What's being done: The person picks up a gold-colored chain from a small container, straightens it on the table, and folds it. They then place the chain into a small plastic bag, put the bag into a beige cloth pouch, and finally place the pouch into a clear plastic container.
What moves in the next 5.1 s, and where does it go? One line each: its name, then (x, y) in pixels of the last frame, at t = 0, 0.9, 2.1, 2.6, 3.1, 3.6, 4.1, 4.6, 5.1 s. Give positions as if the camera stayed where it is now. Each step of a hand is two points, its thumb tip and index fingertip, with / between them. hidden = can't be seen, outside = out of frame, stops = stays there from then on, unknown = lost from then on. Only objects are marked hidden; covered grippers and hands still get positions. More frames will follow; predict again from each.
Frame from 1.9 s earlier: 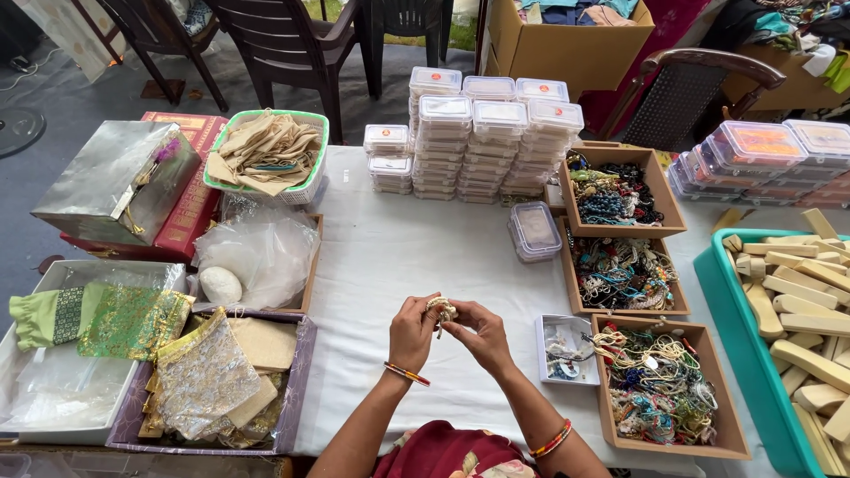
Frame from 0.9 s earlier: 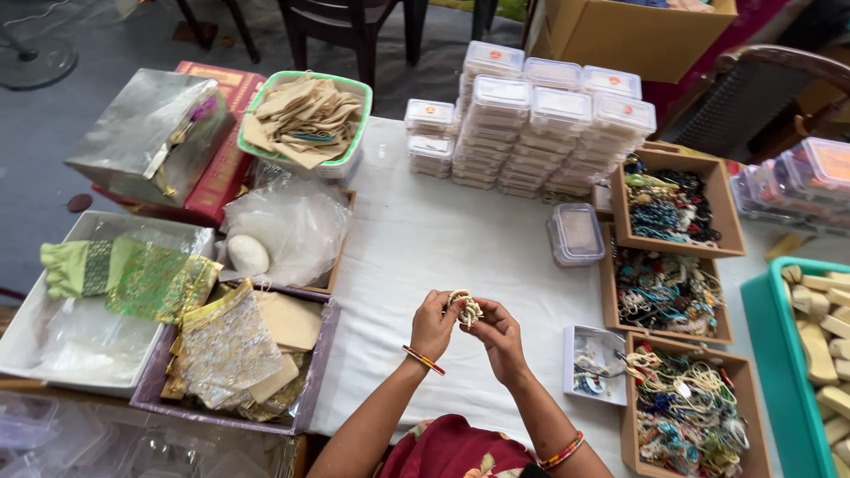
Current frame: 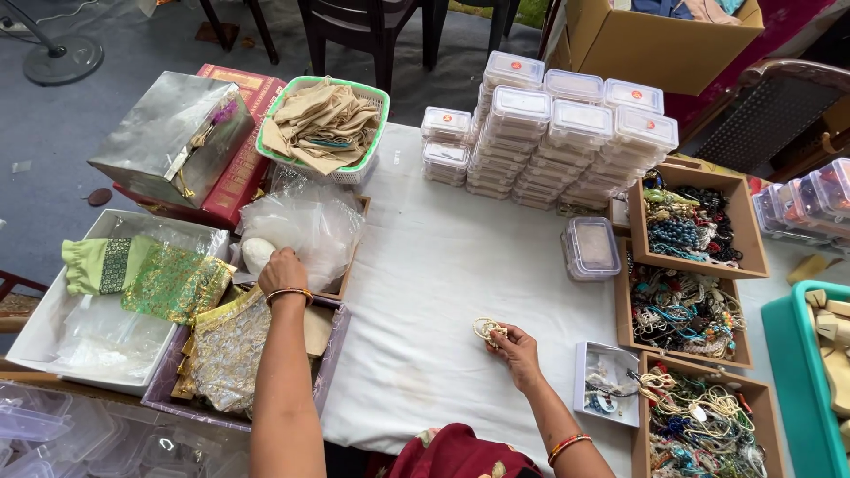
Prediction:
small clear plastic bag: hidden (477, 325) (484, 329) (476, 332) (486, 335) (488, 347) (477, 337) stops
left hand: (288, 256)/(289, 257) (472, 323)/(476, 315) (480, 326)/(476, 319) (465, 314)/(462, 318) (504, 349)/(495, 330) (493, 362)/(496, 329) (489, 351)/(481, 322) (492, 353)/(488, 321) (495, 383)/(518, 318)
right hand: (494, 331)/(492, 324) (487, 324)/(486, 317) (490, 328)/(486, 327) (484, 327)/(481, 322) (496, 330)/(495, 331) (493, 337)/(494, 333) (494, 333)/(498, 322) (481, 337)/(496, 326) (530, 324)/(538, 314)

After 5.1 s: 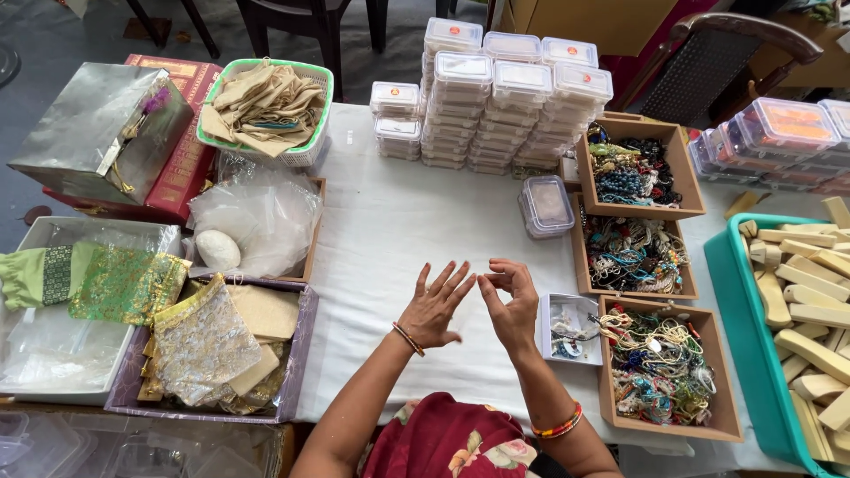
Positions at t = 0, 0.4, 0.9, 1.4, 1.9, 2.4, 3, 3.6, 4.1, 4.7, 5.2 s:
cream-gold bead chain: (441, 303) (442, 302) (442, 302) (442, 302) (442, 302) (442, 302) (442, 302) (444, 303) (438, 304) (445, 323) (438, 330)
small clear plastic bag: (441, 303) (441, 302) (441, 302) (441, 302) (441, 302) (441, 302) (441, 302) (444, 303) (438, 304) (445, 324) (438, 333)
beige cloth drawstring pouch: (264, 312) (264, 312) (264, 312) (264, 312) (264, 312) (261, 317) (383, 278) (405, 276) (410, 274) (424, 285) (433, 289)
silver and gold organza pouch: (205, 341) (205, 341) (188, 349) (110, 318) (113, 346) (121, 345) stops
left hand: (460, 344)/(474, 277) (416, 334)/(400, 283) (257, 330)/(214, 314) (82, 326)/(95, 314) (209, 311)/(171, 305) (267, 356)/(262, 322) (361, 275)/(360, 271) (412, 302)/(407, 300) (420, 302)/(427, 283) (433, 316)/(445, 302) (421, 320)/(417, 302)
right hand: (482, 278)/(489, 268) (441, 323)/(451, 283) (438, 334)/(445, 298) (440, 335)/(446, 302) (440, 334)/(446, 302) (441, 333)/(447, 301) (442, 332)/(448, 299) (448, 314)/(459, 305) (441, 311)/(445, 299) (451, 304)/(461, 299) (444, 317)/(452, 304)

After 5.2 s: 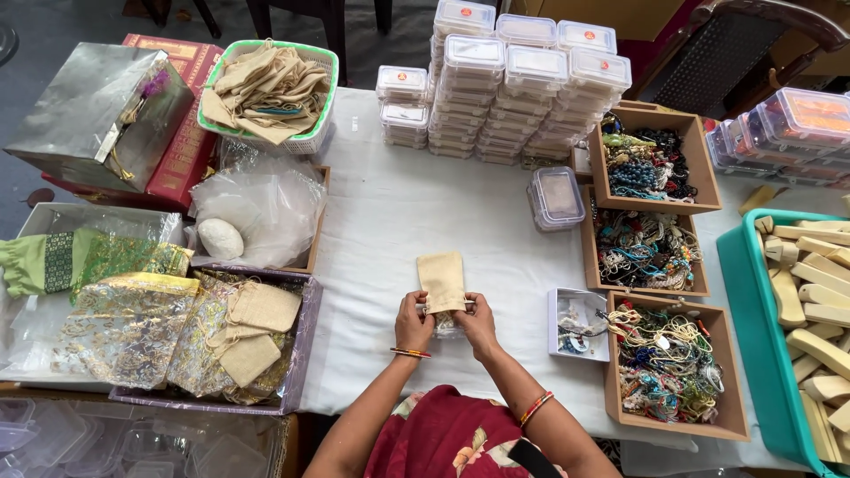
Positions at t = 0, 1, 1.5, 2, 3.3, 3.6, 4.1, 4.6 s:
beige cloth drawstring pouch: (441, 281) (437, 281) (448, 304) (452, 301) (445, 304) (456, 257) (442, 270) (442, 263)
left hand: (429, 313)/(424, 294) (426, 299)/(428, 289) (435, 289)/(439, 280) (429, 295)/(440, 286) (422, 295)/(430, 291) (424, 279)/(430, 276) (418, 297)/(417, 288) (442, 282)/(447, 276)
right hand: (452, 310)/(460, 297) (455, 313)/(459, 284) (462, 323)/(464, 307) (454, 317)/(459, 293) (459, 312)/(454, 301) (466, 280)/(462, 276) (468, 297)/(462, 279) (456, 288)/(455, 283)

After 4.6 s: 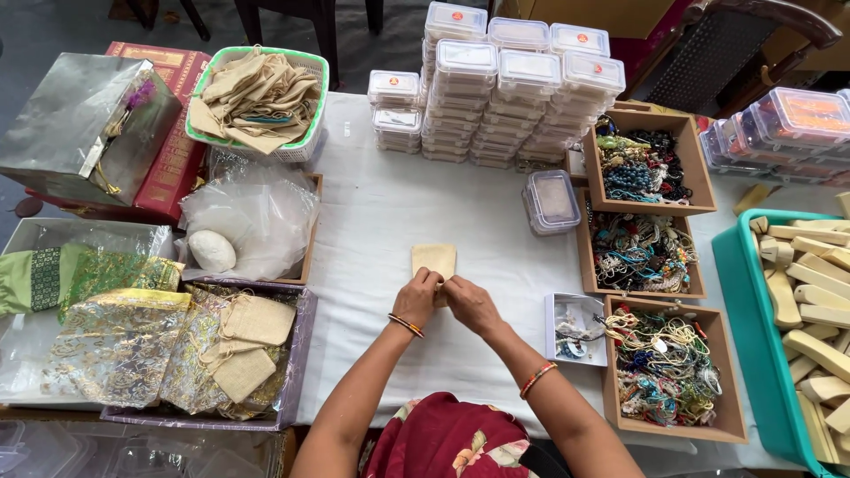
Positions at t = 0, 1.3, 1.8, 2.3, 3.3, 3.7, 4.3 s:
beige cloth drawstring pouch: (433, 270) (448, 317) (447, 319) (437, 288) stops
left hand: (434, 288)/(439, 282) (441, 293)/(439, 269) (456, 316)/(454, 291) (404, 317)/(416, 300) (432, 311)/(436, 305) (431, 321)/(437, 314) (429, 314)/(434, 310)
right hand: (448, 294)/(447, 290) (467, 294)/(469, 288) (461, 303)/(456, 293) (473, 315)/(469, 295) (451, 322)/(445, 313) (462, 323)/(456, 310) (446, 316)/(445, 309)

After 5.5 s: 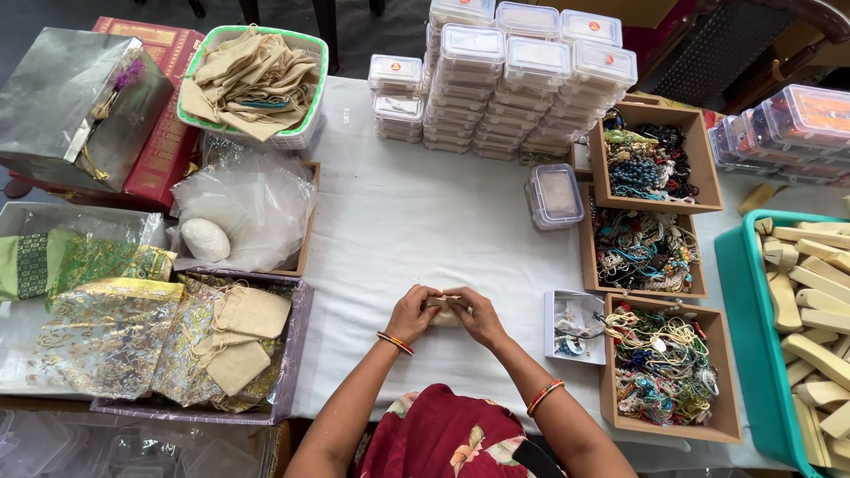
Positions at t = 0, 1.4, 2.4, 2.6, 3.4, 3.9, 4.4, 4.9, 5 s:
beige cloth drawstring pouch: (445, 312) (449, 316) (460, 325) (467, 331) (446, 302) (444, 301) (442, 296) (448, 291) (447, 289)
left hand: (437, 309)/(442, 295) (433, 307)/(435, 302) (448, 322)/(441, 315) (451, 336)/(459, 322) (441, 319)/(443, 284) (434, 319)/(438, 286) (438, 308)/(434, 282) (436, 310)/(432, 284) (432, 311)/(434, 291)
right hand: (450, 305)/(446, 293) (452, 309)/(458, 302) (461, 295)/(465, 286) (458, 301)/(460, 293) (450, 295)/(453, 276) (447, 328)/(460, 291) (458, 318)/(456, 303) (413, 274)/(418, 242) (410, 283)/(412, 250)

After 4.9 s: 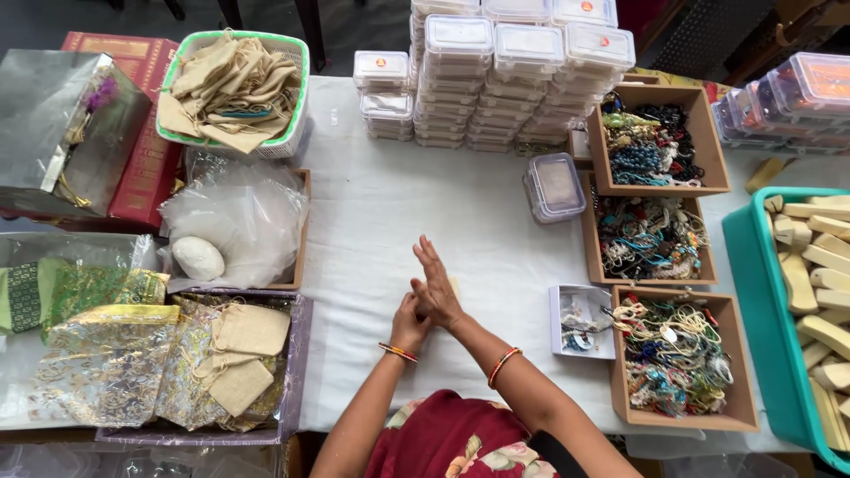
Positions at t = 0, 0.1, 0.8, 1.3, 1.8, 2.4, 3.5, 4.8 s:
beige cloth drawstring pouch: (448, 293) (447, 291) (449, 292) (451, 293) (451, 307) (450, 325) (444, 317) (450, 300)
left hand: (437, 313)/(431, 286) (433, 313)/(434, 293) (439, 315)/(434, 297) (435, 313)/(434, 291) (433, 317)/(433, 291) (451, 327)/(438, 297) (431, 323)/(438, 301) (443, 317)/(433, 302)
right hand: (410, 280)/(414, 245) (407, 288)/(407, 255) (415, 280)/(415, 263) (418, 296)/(416, 273) (422, 279)/(423, 259) (445, 309)/(449, 303) (442, 357)/(441, 308) (454, 309)/(448, 305)

